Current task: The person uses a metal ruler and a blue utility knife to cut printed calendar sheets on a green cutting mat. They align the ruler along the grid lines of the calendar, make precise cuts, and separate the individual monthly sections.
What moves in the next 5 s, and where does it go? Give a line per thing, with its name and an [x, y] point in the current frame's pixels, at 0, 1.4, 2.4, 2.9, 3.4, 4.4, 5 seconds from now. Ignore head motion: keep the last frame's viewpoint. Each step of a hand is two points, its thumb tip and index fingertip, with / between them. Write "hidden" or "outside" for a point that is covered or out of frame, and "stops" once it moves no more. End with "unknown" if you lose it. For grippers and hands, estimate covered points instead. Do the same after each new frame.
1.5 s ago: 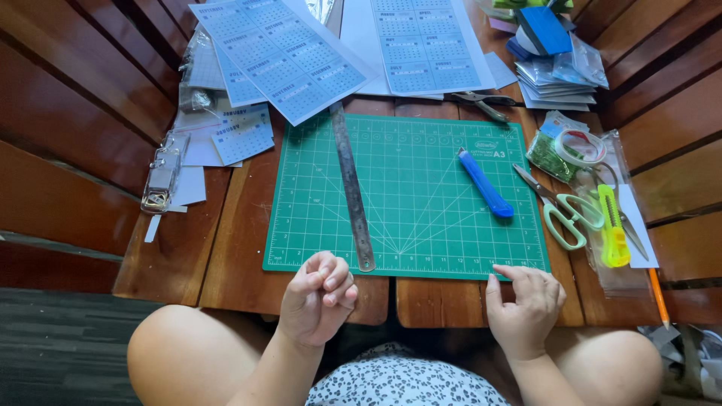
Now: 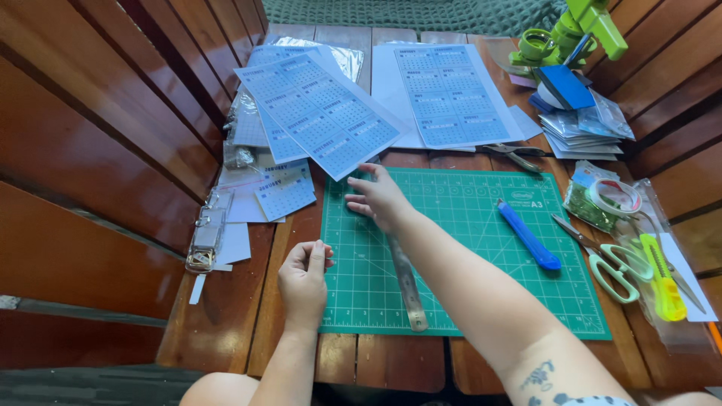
printed blue calendar sheet: [318, 111] [395, 259] [327, 215] [368, 247] [387, 254] [387, 254] [380, 254]
metal ruler: [400, 257] [400, 257] [449, 260] [503, 231] [491, 248] [512, 251] [504, 239]
left hand: [319, 241]/[329, 251] [297, 242]/[348, 238] [281, 273]/[274, 240] [310, 283]/[307, 252] [342, 297]/[293, 251] [491, 254]/[481, 207] [492, 248]/[463, 197]
right hand: [348, 178]/[361, 167] [508, 289]/[492, 284] [452, 278]/[459, 255] [528, 284]/[519, 279] [511, 310]/[498, 296] [509, 320]/[515, 292] [512, 316]/[512, 285]

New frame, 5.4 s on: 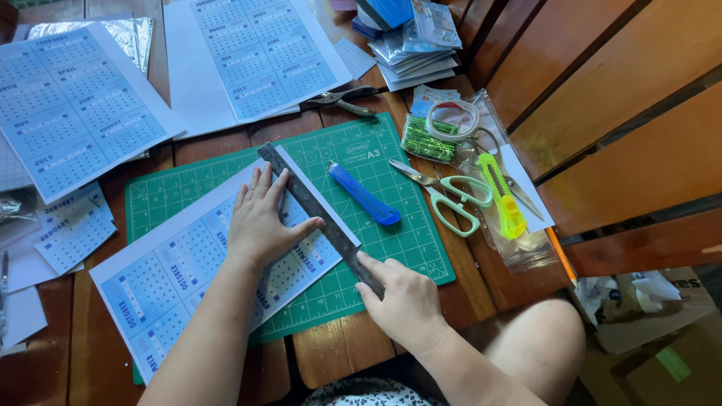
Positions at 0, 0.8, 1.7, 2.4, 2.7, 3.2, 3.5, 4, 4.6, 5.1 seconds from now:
printed blue calendar sheet: [223, 259] [226, 256] [228, 255] [226, 256] [227, 256] [227, 256] [226, 256] [225, 258] [213, 258] [206, 261]
blue utility knife: [364, 195] [364, 195] [364, 195] [364, 195] [364, 195] [364, 195] [364, 195] [364, 195] [356, 186] [311, 162]
left hand: [322, 221]/[286, 170] [323, 221]/[287, 169] [324, 221]/[288, 170] [323, 221]/[287, 169] [323, 221]/[288, 169] [324, 222]/[287, 170] [324, 222]/[287, 169] [335, 232]/[285, 167] [344, 245]/[281, 169] [331, 244]/[281, 168]
right hand: [359, 286]/[358, 254] [359, 286]/[360, 254] [359, 287]/[360, 255] [359, 290]/[361, 260] [359, 290]/[361, 260] [359, 290]/[361, 260] [360, 290]/[361, 261] [356, 294]/[362, 259] [364, 209]/[375, 184] [320, 174]/[322, 162]

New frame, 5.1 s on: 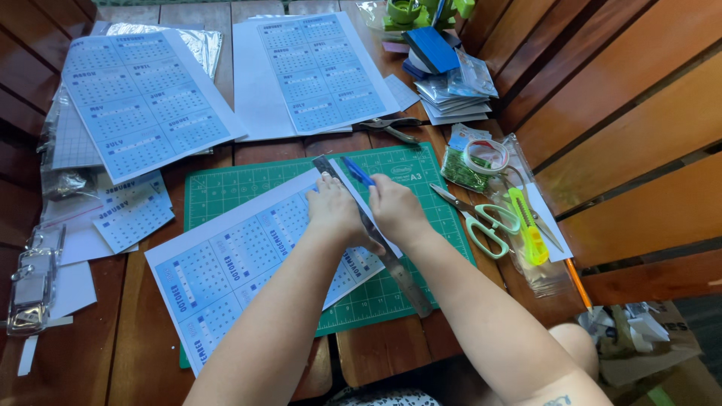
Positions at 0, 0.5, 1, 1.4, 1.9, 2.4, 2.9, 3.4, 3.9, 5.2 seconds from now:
blue utility knife: [363, 177] [341, 175] [338, 175] [335, 175] [352, 195] [382, 236] [406, 270] [454, 271] [434, 204] [442, 215]
left hand: [380, 252]/[338, 179] [373, 231]/[337, 180] [367, 230]/[337, 179] [359, 222]/[340, 179] [349, 218]/[337, 178] [373, 245]/[337, 181] [389, 252]/[336, 181] stops
right hand: [371, 189]/[370, 179] [354, 179]/[340, 162] [352, 178]/[338, 164] [350, 174]/[335, 165] [362, 189]/[346, 178] [397, 237]/[379, 222] [425, 280]/[404, 259] [465, 283]/[454, 264] [422, 215]/[432, 205] [383, 227]/[384, 216]

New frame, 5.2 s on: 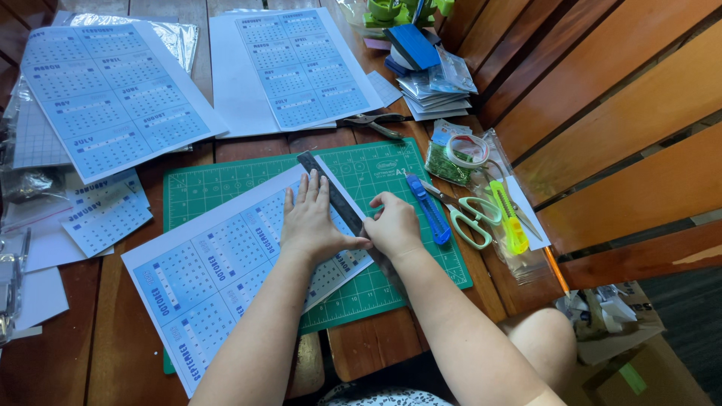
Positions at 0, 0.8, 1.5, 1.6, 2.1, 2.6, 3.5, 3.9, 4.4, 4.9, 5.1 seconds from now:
thin white paper strip: [346, 197] [349, 198] [358, 197] [358, 196] [359, 199] [360, 198] [363, 201] [361, 206] [408, 164] outside [561, 317]
left hand: [376, 243]/[326, 178] [362, 222]/[349, 193] [354, 220]/[361, 202] [353, 219]/[360, 202] [353, 218]/[360, 201] [354, 218]/[359, 197] [356, 218]/[342, 184] stops
right hand: [370, 223]/[371, 212] [370, 220]/[373, 208] [379, 222]/[376, 214] [379, 222]/[374, 215] [382, 220]/[373, 216] [379, 221]/[371, 215] [326, 163]/[324, 148] [333, 156]/[335, 146] [414, 167]/[428, 160] [686, 288]/[677, 286] [575, 293]/[575, 292]

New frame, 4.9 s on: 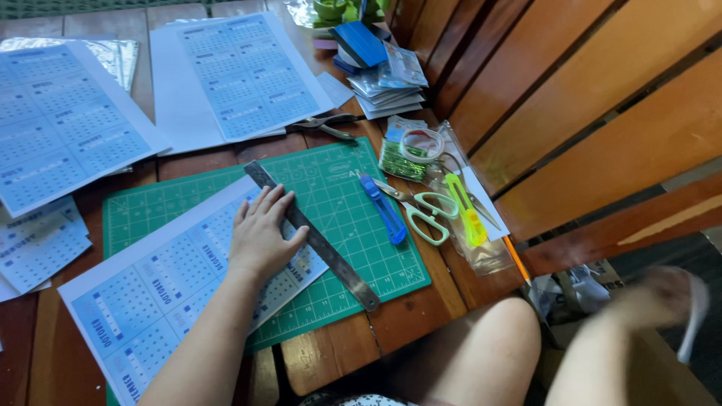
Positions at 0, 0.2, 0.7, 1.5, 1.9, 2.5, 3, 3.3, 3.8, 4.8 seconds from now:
printed blue calendar sheet: [194, 277] [196, 278] [195, 279] [205, 272] [202, 270] [200, 288] [202, 255] [213, 279] [224, 290] [207, 283]
metal ruler: [311, 235] [311, 234] [310, 236] [306, 235] [303, 232] [297, 233] [402, 184] [355, 215] [330, 235] [293, 249]
thin white paper strip: [695, 318] [534, 301] hidden hidden hidden hidden hidden hidden hidden hidden
left hand: [307, 230]/[293, 194] [308, 228]/[295, 193] [305, 227]/[286, 187] [233, 230]/[194, 201] [225, 219]/[205, 204] [200, 211]/[221, 214] [149, 318]/[127, 287] [183, 364]/[172, 335] [208, 362]/[237, 333] [295, 270]/[273, 239]
right hand: [644, 262]/[635, 261] [547, 275]/[548, 274] [562, 284]/[558, 274] [376, 312]/[375, 281] [347, 301]/[353, 271] [350, 299]/[345, 280] [414, 281]/[411, 260] [386, 301]/[384, 277] [373, 312]/[368, 290] [345, 298]/[337, 273]

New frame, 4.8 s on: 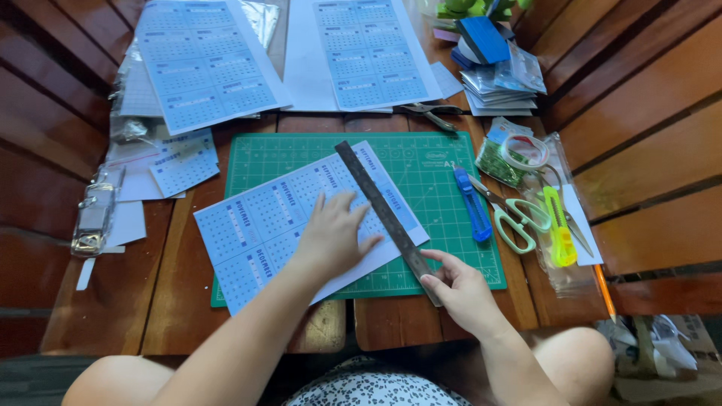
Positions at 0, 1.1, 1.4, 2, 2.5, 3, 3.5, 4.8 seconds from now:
metal ruler: [387, 219] [403, 210] stops
left hand: [385, 238]/[369, 205] [396, 202]/[365, 150] stops
right hand: [424, 277]/[419, 253] [436, 268]/[431, 250] [437, 268]/[433, 249] [436, 270]/[432, 252] [436, 271]/[432, 252] [438, 270]/[433, 251] [438, 270]/[433, 250] [429, 277]/[431, 253]

